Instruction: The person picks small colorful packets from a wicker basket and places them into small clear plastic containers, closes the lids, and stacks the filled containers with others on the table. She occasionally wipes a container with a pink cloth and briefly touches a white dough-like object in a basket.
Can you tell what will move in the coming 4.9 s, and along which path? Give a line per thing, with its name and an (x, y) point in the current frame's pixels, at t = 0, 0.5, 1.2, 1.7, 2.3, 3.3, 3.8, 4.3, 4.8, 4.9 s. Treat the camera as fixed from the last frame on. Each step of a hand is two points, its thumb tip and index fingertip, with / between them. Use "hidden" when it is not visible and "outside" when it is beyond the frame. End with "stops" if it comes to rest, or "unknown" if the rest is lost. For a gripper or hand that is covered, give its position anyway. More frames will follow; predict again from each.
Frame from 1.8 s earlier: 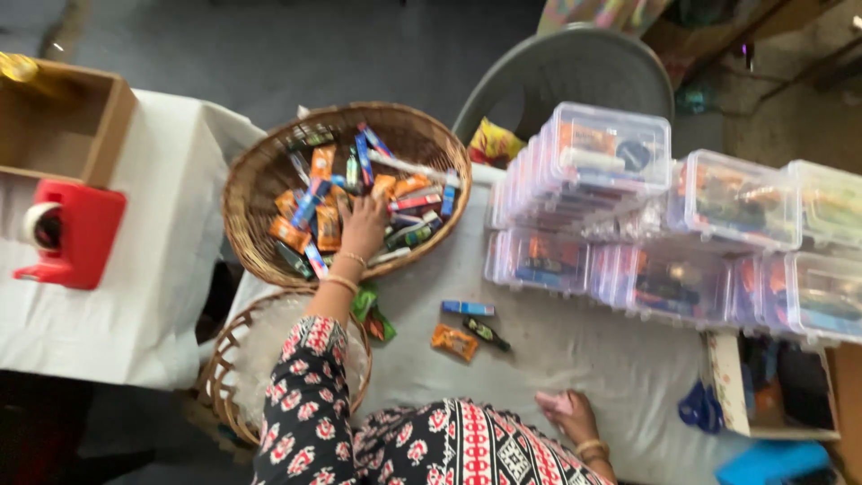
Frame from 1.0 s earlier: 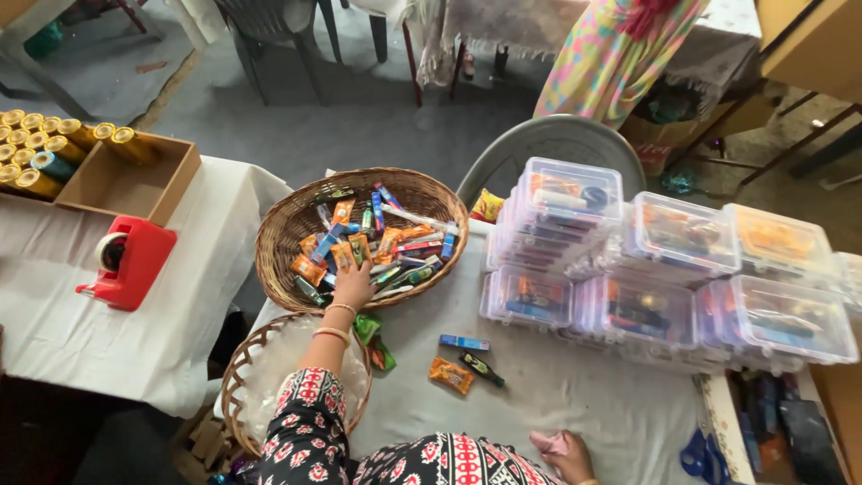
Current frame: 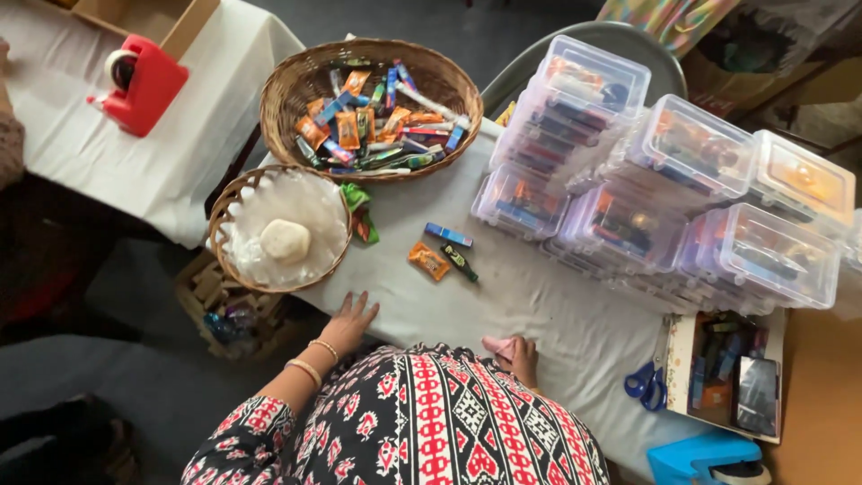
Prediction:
pink cloth: (500, 348) (502, 318) (535, 329) (537, 330) stops
small clear plastic bag: hidden hidden hidden hidden hidden hidden hidden (316, 220) (367, 186) (398, 196)
left hand: (359, 337)/(378, 305) (360, 340)/(376, 302) (307, 254)/(301, 257) (309, 251)/(287, 216) (305, 258)/(285, 226) (305, 261)/(284, 225) (303, 259)/(282, 225) (305, 259)/(285, 227) (307, 254)/(283, 218) (314, 243)/(281, 214)
right hand: (495, 354)/(510, 337) (494, 325)/(518, 307) (526, 353)/(524, 336) (525, 355)/(529, 336) (364, 258)/(356, 250) (311, 229)/(306, 192) (305, 223)/(313, 219) (312, 232)/(323, 228) (386, 201)/(392, 194) (423, 211)/(429, 203)

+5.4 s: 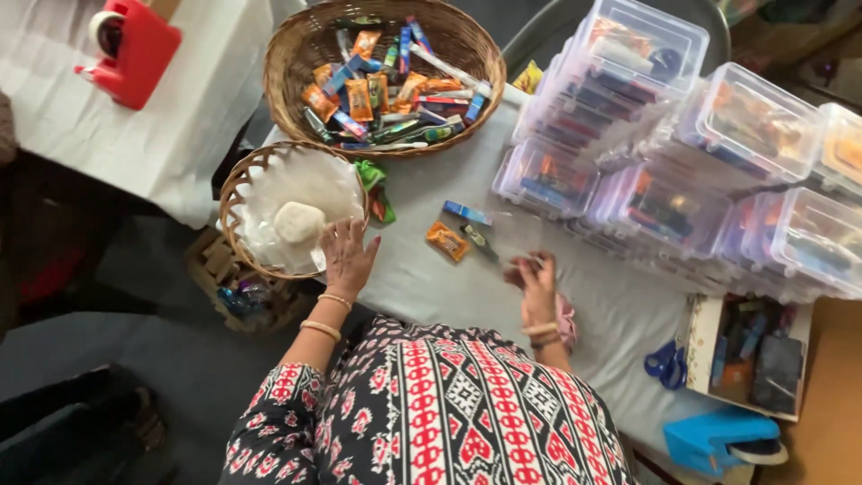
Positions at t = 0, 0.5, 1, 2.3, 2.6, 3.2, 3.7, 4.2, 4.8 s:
white dough-like lump: (299, 222) (299, 222) (299, 222) (275, 225) (293, 223) (314, 240) (317, 249) stops
small clear plastic bag: (509, 240) (508, 294) (504, 301) (509, 306) (514, 304) (515, 308) (472, 310) (477, 302) (458, 286)
left hand: (379, 241)/(362, 224) (323, 279)/(327, 242) (327, 206)/(311, 185) (304, 233)/(273, 209) (319, 231)/(288, 204) (339, 240)/(312, 214) (486, 295)/(481, 259) (466, 285)/(463, 282) (451, 280)/(446, 281)
right hand: (524, 262)/(531, 253) (526, 310)/(533, 300) (520, 314)/(523, 307) (525, 314)/(528, 308) (523, 316)/(526, 311) (524, 318)/(525, 312) (502, 294)/(495, 287) (508, 295)/(499, 294) (534, 326)/(543, 301)

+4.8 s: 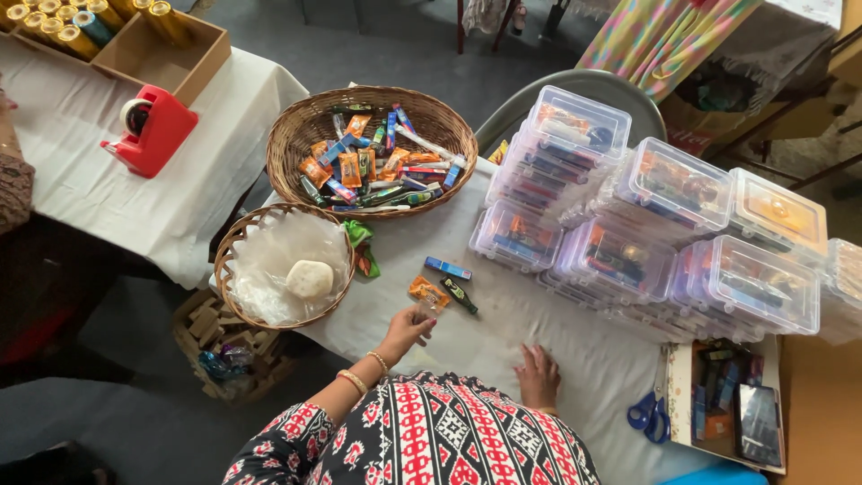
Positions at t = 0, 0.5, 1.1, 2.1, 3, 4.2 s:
pink cloth: (536, 366) (453, 333) (459, 356) (462, 339) (527, 321) (527, 321)
small clear plastic bag: (442, 327) hidden hidden (452, 320) (433, 319) (405, 319)
left hand: (435, 321)/(430, 322) (454, 320)/(468, 320) (454, 348)/(464, 346) (444, 318)/(458, 319) (418, 314)/(422, 312) (379, 301)/(388, 307)
right hand: (517, 370)/(524, 345) (447, 332)/(458, 302) (448, 361)/(452, 333) (458, 358)/(460, 336) (465, 332)/(473, 315) (426, 312)/(421, 282)

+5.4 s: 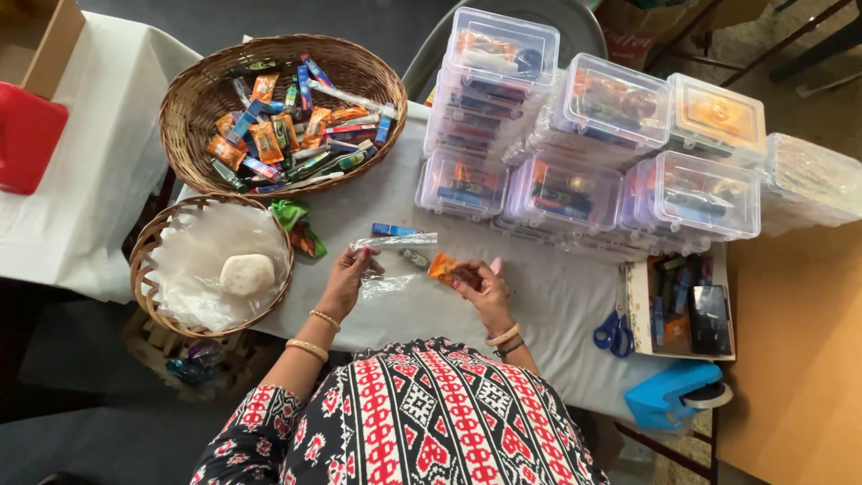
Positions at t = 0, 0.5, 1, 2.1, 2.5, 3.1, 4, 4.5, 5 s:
small clear plastic bag: (393, 264) (399, 267) (391, 265) (396, 272) (398, 275) (415, 277) (405, 267) (400, 276) (405, 275)
orange packet: (451, 271) (434, 263) (468, 245) (445, 259) (446, 259) (447, 262) (397, 280) (389, 280) (388, 280)
left hand: (367, 251)/(376, 254) (375, 254)/(386, 256) (361, 252)/(373, 254) (370, 257)/(380, 257) (380, 268)/(385, 259) (384, 272)/(390, 258) (385, 253)/(387, 244) (378, 278)/(377, 254) (378, 282)/(379, 257)
right hand: (456, 283)/(457, 266) (443, 274)/(447, 253) (479, 253)/(489, 239) (466, 259)/(472, 245) (468, 258)/(475, 245) (469, 263)/(477, 253) (445, 268)/(423, 272) (415, 284)/(409, 269) (440, 274)/(444, 260)

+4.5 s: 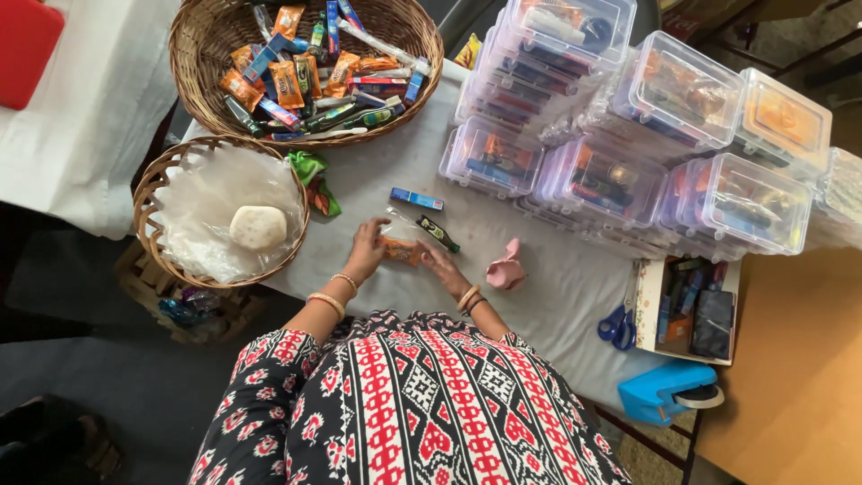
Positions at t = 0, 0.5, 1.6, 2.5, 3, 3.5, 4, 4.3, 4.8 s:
small dark green bottle: (438, 233) (439, 233) (415, 231) (394, 226) (397, 227) (397, 229) (395, 230) (395, 227) (394, 236)
small blue toothpaste box: (416, 199) (416, 199) (416, 199) (418, 203) (460, 218) (463, 231) (417, 221) (412, 215) (405, 221)
right hand: (424, 256)/(418, 239) (448, 248)/(454, 233) (442, 242)/(437, 226) (442, 218)/(438, 201) (476, 232)/(475, 222) (481, 240)/(483, 234) (442, 221)/(444, 214) (444, 217)/(454, 205) (424, 237)/(434, 208)

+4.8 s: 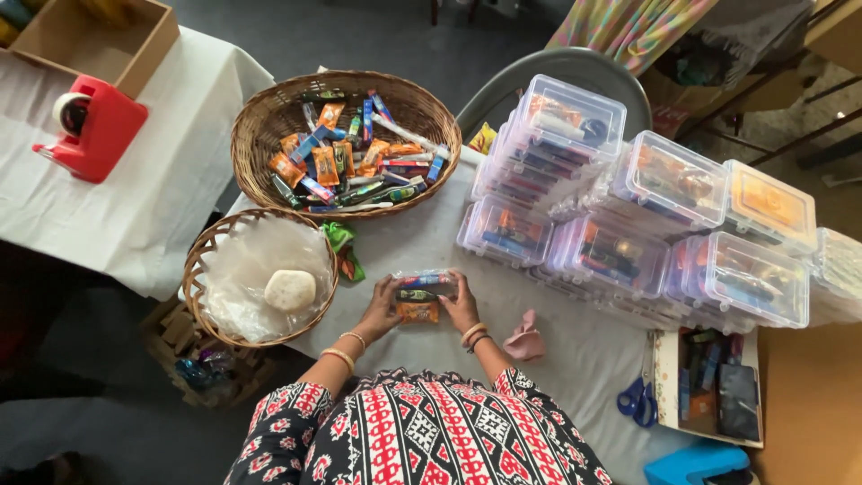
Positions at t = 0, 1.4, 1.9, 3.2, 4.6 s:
pink cloth: (525, 339) (521, 325) (452, 272) (479, 312) (484, 287)
left hand: (403, 318)/(403, 278) (419, 308)/(422, 279) (418, 312)/(419, 283) (414, 315)/(421, 276) (422, 313)/(428, 281)
right hand: (439, 296)/(450, 269) (512, 320)/(518, 313) (426, 295)/(426, 270) (470, 329)/(457, 317) (478, 294)/(469, 279)

